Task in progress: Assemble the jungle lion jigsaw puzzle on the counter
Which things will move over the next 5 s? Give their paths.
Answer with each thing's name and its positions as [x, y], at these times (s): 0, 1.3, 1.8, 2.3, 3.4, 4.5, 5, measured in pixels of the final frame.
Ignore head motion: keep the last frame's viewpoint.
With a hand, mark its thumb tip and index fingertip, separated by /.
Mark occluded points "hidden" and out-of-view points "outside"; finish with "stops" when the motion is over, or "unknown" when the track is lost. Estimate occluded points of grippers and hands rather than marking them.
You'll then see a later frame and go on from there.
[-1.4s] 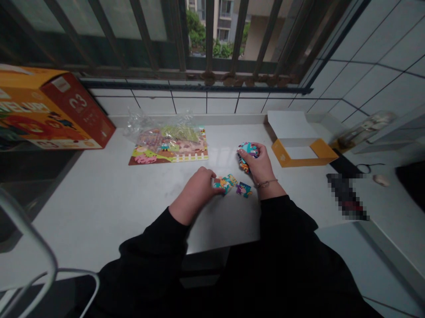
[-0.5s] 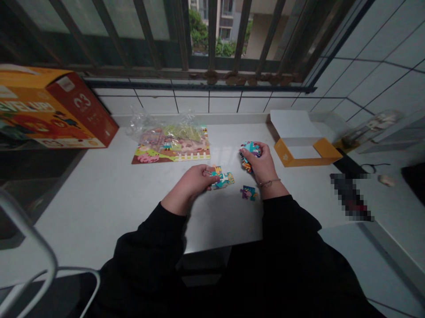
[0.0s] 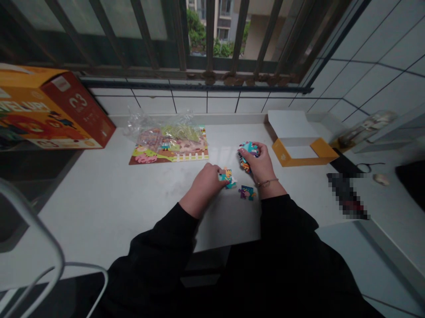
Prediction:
stack of teal puzzle pieces: [248, 154] [247, 154] [254, 152] [252, 152] [213, 178] [216, 177] [215, 171]
small cluster of teal and orange puzzle pieces: [226, 178] [230, 185] [243, 188] [243, 185] hidden hidden hidden
left hand: [227, 182]/[222, 176] [232, 193]/[227, 182] [245, 201]/[244, 187] [245, 196]/[240, 184] [212, 166]/[215, 169] [219, 191]/[218, 168] [221, 188]/[217, 159]
right hand: [240, 150]/[252, 145] [240, 150]/[251, 145] [252, 142]/[256, 143] [251, 142]/[255, 144] [204, 193]/[208, 166] [213, 205]/[213, 161] [207, 195]/[215, 155]

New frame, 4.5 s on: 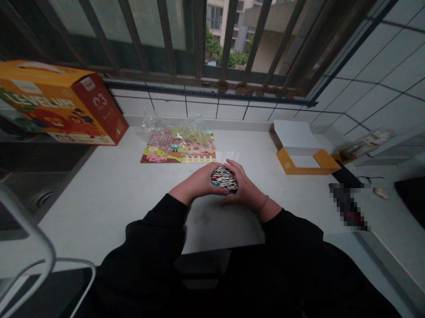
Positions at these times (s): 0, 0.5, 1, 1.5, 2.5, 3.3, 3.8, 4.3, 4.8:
stack of teal puzzle pieces: [224, 179] [223, 174] [224, 173] [223, 173] [222, 172] [219, 174] stops
left hand: [227, 193]/[226, 172] [229, 191]/[226, 163] [219, 158]/[222, 160] [221, 166]/[218, 165] [200, 158]/[196, 157] [210, 181]/[209, 171] [212, 184]/[213, 172] [211, 187]/[214, 181] [215, 191]/[220, 185]
right hand: [220, 206]/[222, 164] [214, 197]/[224, 158] [213, 188]/[223, 154] [215, 183]/[222, 161] [217, 181]/[223, 164] [215, 188]/[220, 163] [215, 186]/[221, 162] [225, 187]/[222, 163] [222, 181]/[219, 163]

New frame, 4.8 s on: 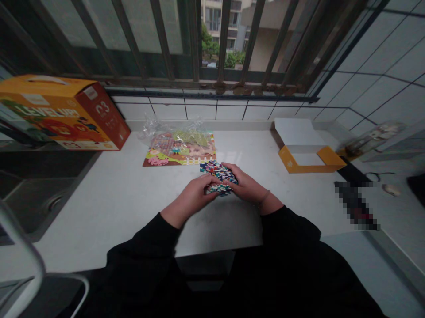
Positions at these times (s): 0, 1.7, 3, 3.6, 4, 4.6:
stack of teal puzzle pieces: [220, 177] [223, 180] [224, 177] [226, 177] [298, 148] hidden
left hand: [217, 193]/[221, 186] [214, 164]/[218, 159] [215, 171]/[219, 169] [214, 154]/[222, 157] [224, 160]/[226, 164] [231, 172]/[230, 170]
right hand: [224, 182]/[220, 164] [214, 197]/[215, 166] [216, 195]/[223, 162] [217, 190]/[221, 163] [285, 149]/[303, 136] unknown

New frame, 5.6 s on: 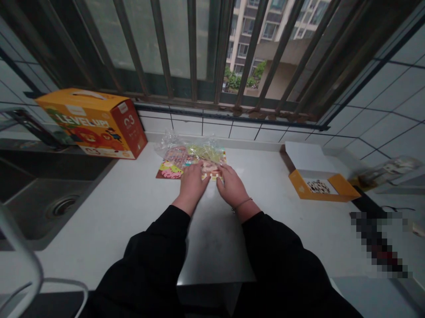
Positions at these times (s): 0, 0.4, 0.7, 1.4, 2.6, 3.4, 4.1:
assembled farm jigsaw puzzle: [191, 164] [191, 164] [191, 164] [191, 164] [211, 183] [213, 192] [213, 197]
empty clear plastic bag: [172, 148] [172, 148] [172, 148] [151, 150] [154, 153] stops
clear plastic bag of greenish pieces: [208, 154] [212, 158] [220, 163] [268, 162] [271, 169] stops
left hand: [207, 175]/[203, 165] [211, 169]/[211, 171] [224, 174]/[222, 177] [167, 164]/[162, 163] [177, 170]/[178, 175] [188, 176]/[185, 171] [198, 181]/[194, 181]
right hand: [218, 179]/[216, 168] [218, 178]/[227, 159] [224, 175]/[222, 167] [269, 167]/[287, 157] [244, 171]/[243, 172] [242, 175]/[243, 180] [236, 179]/[237, 180]

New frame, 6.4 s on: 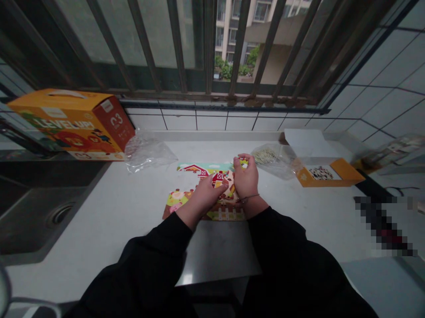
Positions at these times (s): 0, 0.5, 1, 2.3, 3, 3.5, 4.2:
stack of yellow and red farm puzzle pieces: [243, 162] [236, 169] [225, 176] [218, 177] [214, 184] stops
red barn puzzle pieces: [218, 179] [217, 179] [209, 172] hidden hidden hidden hidden
left hand: [229, 187]/[224, 183] [226, 186]/[222, 183] [219, 170]/[219, 170] [201, 166]/[217, 185] [187, 167]/[182, 169] [194, 167]/[187, 160] [199, 163]/[194, 163]
right hand: [238, 157]/[240, 158] [228, 164]/[233, 166] [221, 168]/[221, 171] [221, 167]/[222, 171] [206, 192]/[209, 185] stops

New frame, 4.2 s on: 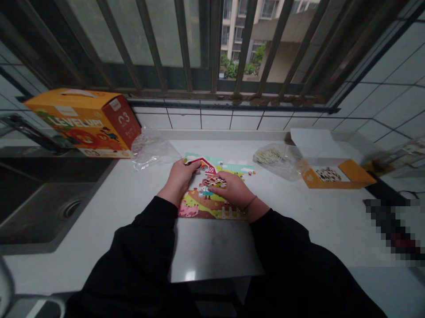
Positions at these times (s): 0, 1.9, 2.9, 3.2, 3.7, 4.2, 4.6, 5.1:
stack of yellow and red farm puzzle pieces: [216, 182] [233, 170] [226, 169] [230, 168] [231, 169] [217, 176] [218, 184] [217, 185]
barn roof and sky puzzle pieces: [199, 163] [209, 166] [206, 168] [207, 169] [209, 176] hidden hidden hidden
left hand: [203, 162]/[198, 162] [212, 169]/[210, 166] [215, 169]/[209, 167] [215, 170]/[209, 168] [212, 162]/[212, 171] [204, 159]/[213, 170] stops
right hand: [208, 188]/[211, 181] [232, 159]/[228, 160] [218, 170]/[222, 169] [224, 166]/[226, 164] [228, 161]/[231, 163] [210, 181]/[216, 169] [211, 195]/[209, 182] [210, 195]/[209, 185]

